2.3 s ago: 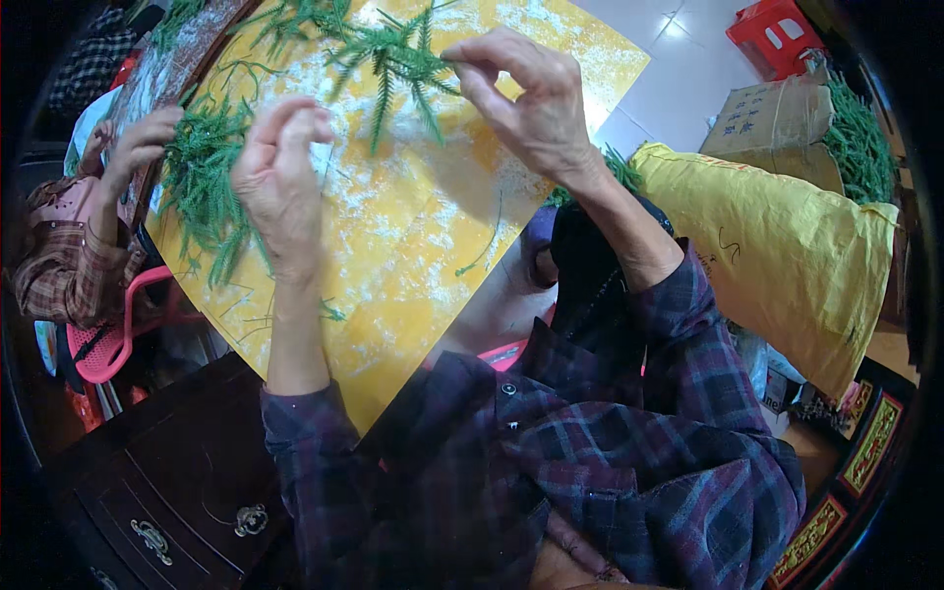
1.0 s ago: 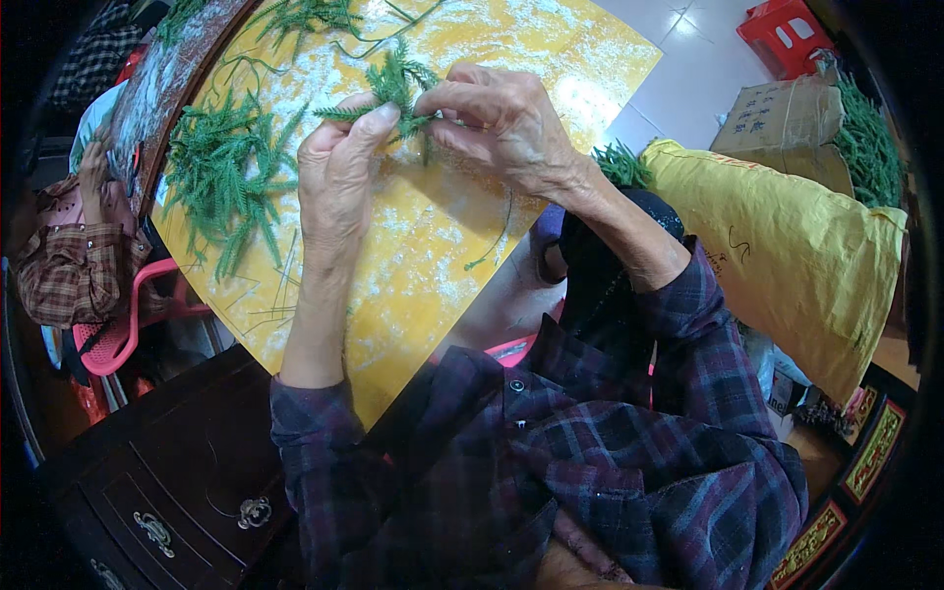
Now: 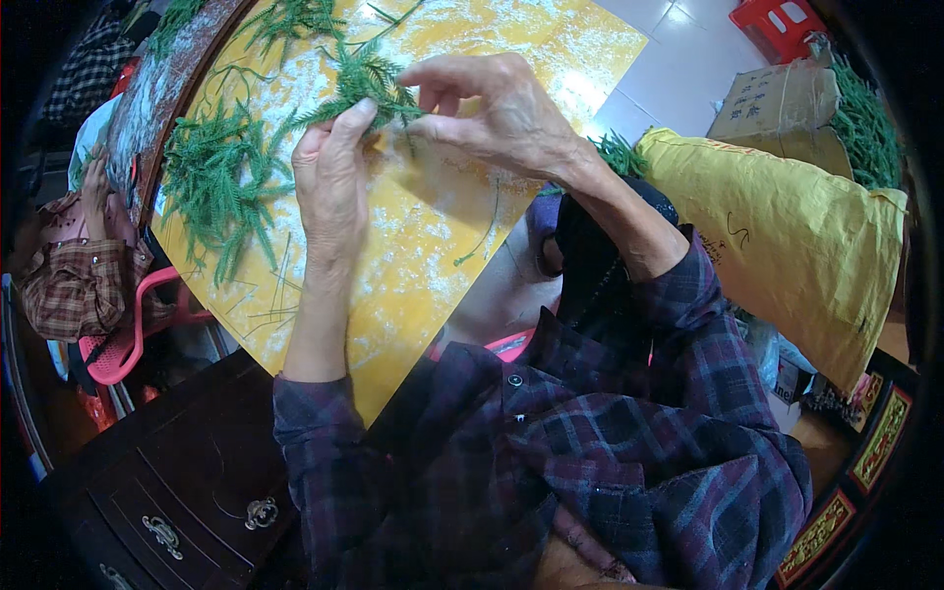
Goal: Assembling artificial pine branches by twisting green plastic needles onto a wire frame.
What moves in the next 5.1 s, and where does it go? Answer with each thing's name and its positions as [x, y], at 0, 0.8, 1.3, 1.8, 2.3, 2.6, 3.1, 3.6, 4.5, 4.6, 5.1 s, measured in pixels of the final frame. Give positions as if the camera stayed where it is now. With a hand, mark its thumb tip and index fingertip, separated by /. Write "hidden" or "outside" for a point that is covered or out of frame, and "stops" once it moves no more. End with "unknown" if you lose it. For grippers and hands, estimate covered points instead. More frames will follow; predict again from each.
green artificial pine sprig ring: [363, 88] [366, 93] [373, 104] [369, 108] [350, 97] [355, 106] [356, 83] [365, 89] [380, 129] [378, 130] [387, 126]
left hand: [360, 104]/[373, 101] [343, 112]/[354, 107] [353, 111]/[363, 106] [345, 110]/[351, 106] [333, 108]/[339, 105] [330, 107]/[340, 101] [311, 101]/[341, 96] [278, 104]/[263, 81] [358, 125]/[355, 109] [360, 123]/[354, 104] [361, 124]/[367, 110]
right hand: [421, 119]/[415, 96] [419, 108]/[418, 113] [411, 116]/[404, 91] [406, 126]/[400, 90] [418, 107]/[418, 90] [399, 129]/[376, 83] [406, 88]/[392, 71] [418, 79]/[406, 74] [397, 108]/[401, 119] [402, 108]/[408, 122] [411, 101]/[422, 118]

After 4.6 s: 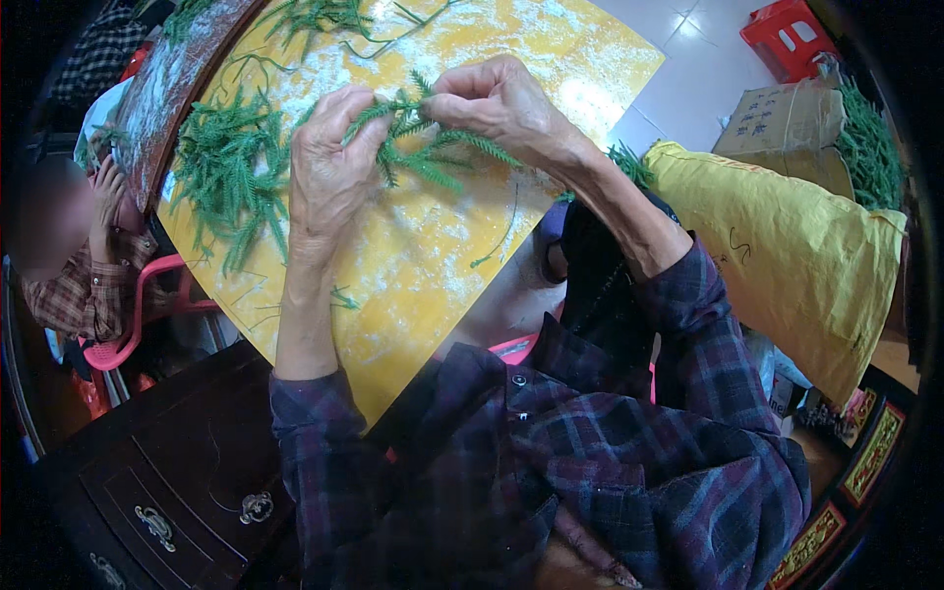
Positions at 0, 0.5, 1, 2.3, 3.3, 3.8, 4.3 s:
green artificial pine sprig ring: [404, 130] [414, 126] [423, 133] [420, 134] [419, 138] [421, 117] [414, 121]
left hand: [387, 121]/[382, 102] [389, 123]/[394, 109] [408, 122]/[411, 107] [396, 125]/[401, 115] [399, 129]/[399, 109] [402, 123]/[401, 101] [391, 125]/[385, 104]
right hand: [430, 110]/[434, 124] [439, 104]/[448, 121] [439, 110]/[444, 124] [439, 111]/[449, 129] [440, 120]/[439, 116] [444, 102]/[451, 105] [445, 108]/[448, 110]

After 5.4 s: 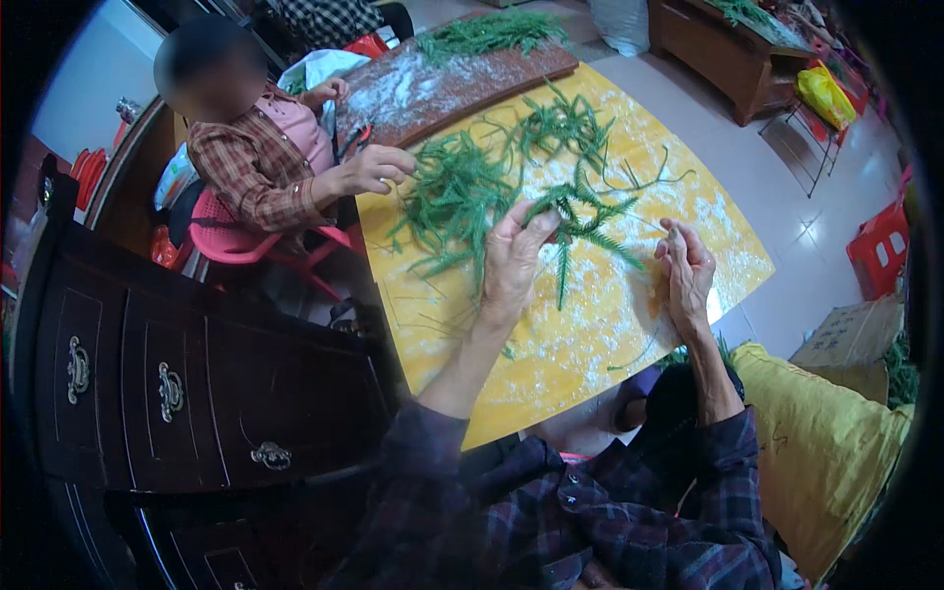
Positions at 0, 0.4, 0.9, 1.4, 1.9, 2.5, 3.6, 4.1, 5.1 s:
green artificial pine sprig ring: [572, 212] [561, 199] [550, 190] [543, 188] [556, 196] [535, 188] [389, 91] [420, 146] [455, 133]
left hand: [553, 217]/[553, 204] [535, 209]/[533, 193] [521, 205]/[515, 191] [513, 200]/[507, 189] [530, 207]/[522, 190] [515, 207]/[509, 191] [385, 111]/[386, 105] [408, 120]/[405, 128] [603, 227]/[603, 207]
right hand: [674, 233]/[663, 225] [672, 234]/[661, 224] [669, 237]/[659, 230] [668, 236]/[658, 229] [667, 237]/[657, 232] [662, 239]/[651, 234] [601, 283]/[612, 286] [614, 275]/[623, 279] [673, 121]/[663, 127]

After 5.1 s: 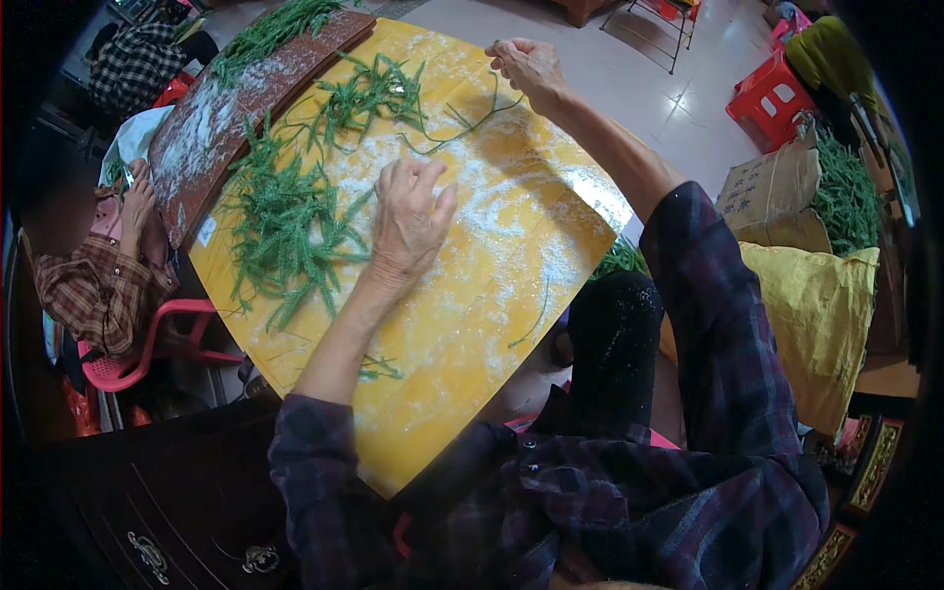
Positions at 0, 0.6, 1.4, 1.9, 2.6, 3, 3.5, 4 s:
long green artificial pine branch: hidden hidden hidden hidden hidden hidden [273, 57] [289, 45]
bunch of long green pine branches: [276, 32] [276, 32] [276, 32] [258, 47] [270, 44] [250, 58] [245, 69] [240, 72]
left hand: [447, 192]/[439, 169] [440, 224]/[435, 199] [468, 245]/[467, 222] [482, 260]/[472, 231] [482, 252]/[478, 224] [480, 258]/[474, 225] [477, 250]/[472, 227] [437, 195]/[434, 174]
right hand: [498, 42]/[489, 53] [490, 34]/[489, 44] [336, 13]/[338, 11] [296, 46]/[306, 35] [251, 108]/[275, 101] [304, 17]/[317, 3] [296, 58]/[296, 51] [356, 23]/[355, 17]

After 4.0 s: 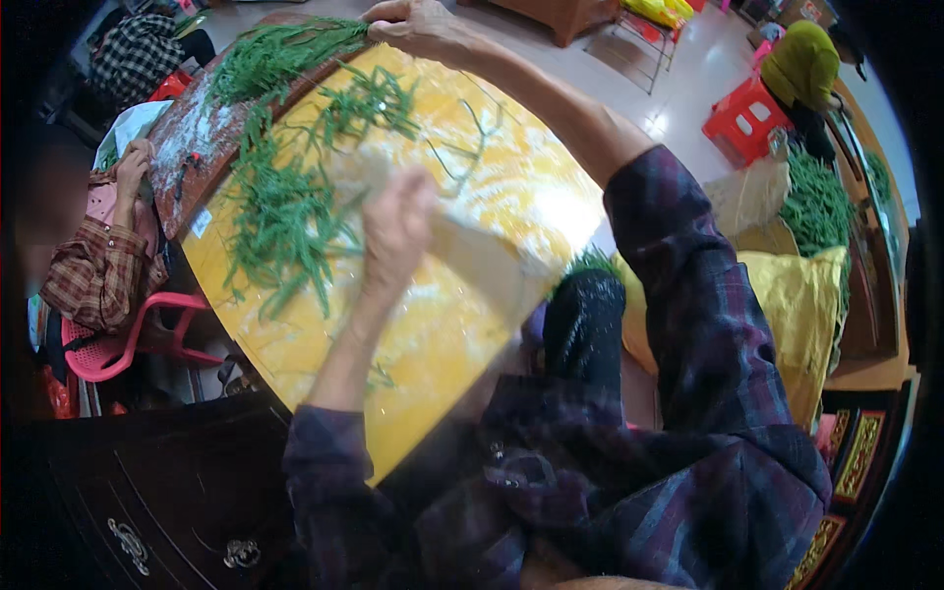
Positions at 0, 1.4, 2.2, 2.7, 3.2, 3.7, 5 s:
long green artificial pine branch: [313, 41] [467, 199] [453, 193] [475, 195] [485, 196] stops
bunch of long green pine branches: [268, 59] [344, 61] stops
left hand: [435, 190]/[434, 171] [406, 208]/[424, 209] [435, 163]/[438, 182] [466, 184]/[481, 187] [472, 187]/[485, 195] [481, 189]/[487, 196] [466, 176]/[467, 170]
right hand: [377, 29]/[374, 23] [536, 154]/[517, 150] [502, 212]/[496, 208] [501, 190]/[485, 182] [498, 187]/[483, 151] [496, 187]/[478, 167] [502, 176]/[485, 163]

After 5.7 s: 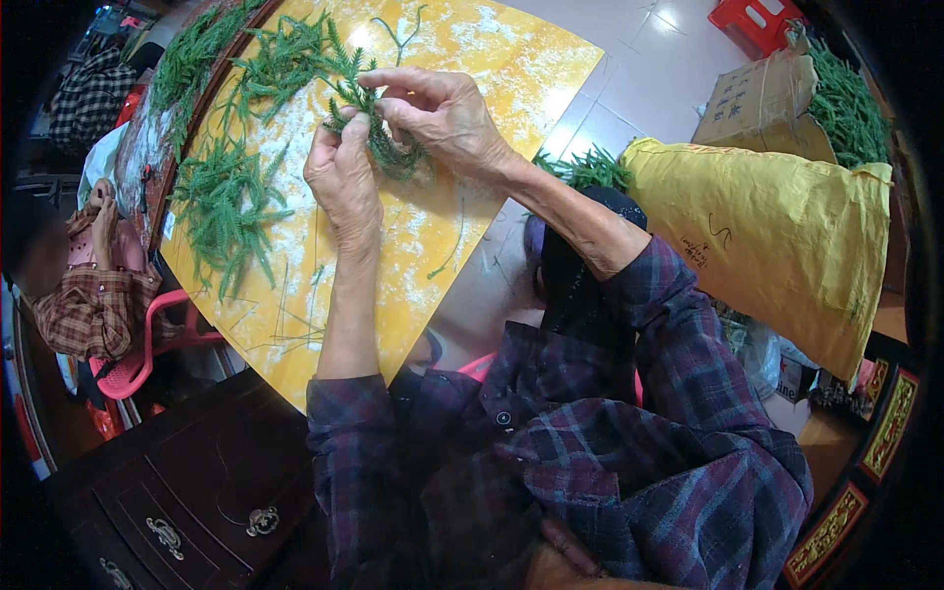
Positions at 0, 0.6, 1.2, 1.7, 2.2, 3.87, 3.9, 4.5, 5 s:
long green artificial pine branch: [375, 127] [382, 130] [395, 127] [389, 126] [404, 129] [412, 132] [410, 132] [408, 122] [408, 122]
left hand: [356, 116]/[358, 110] [359, 116]/[360, 112] [379, 119]/[375, 107] [374, 113]/[371, 102] [385, 116]/[383, 108] [399, 127]/[401, 119] [399, 127]/[402, 120] [364, 102]/[382, 94] [406, 121]/[392, 112]
right hand: [385, 107]/[370, 85] [398, 98]/[384, 83] [397, 97]/[387, 88] [394, 102]/[390, 98] [396, 98]/[387, 101] [402, 108]/[412, 88] [401, 108]/[411, 88] [399, 91]/[409, 69] [404, 92]/[414, 70]

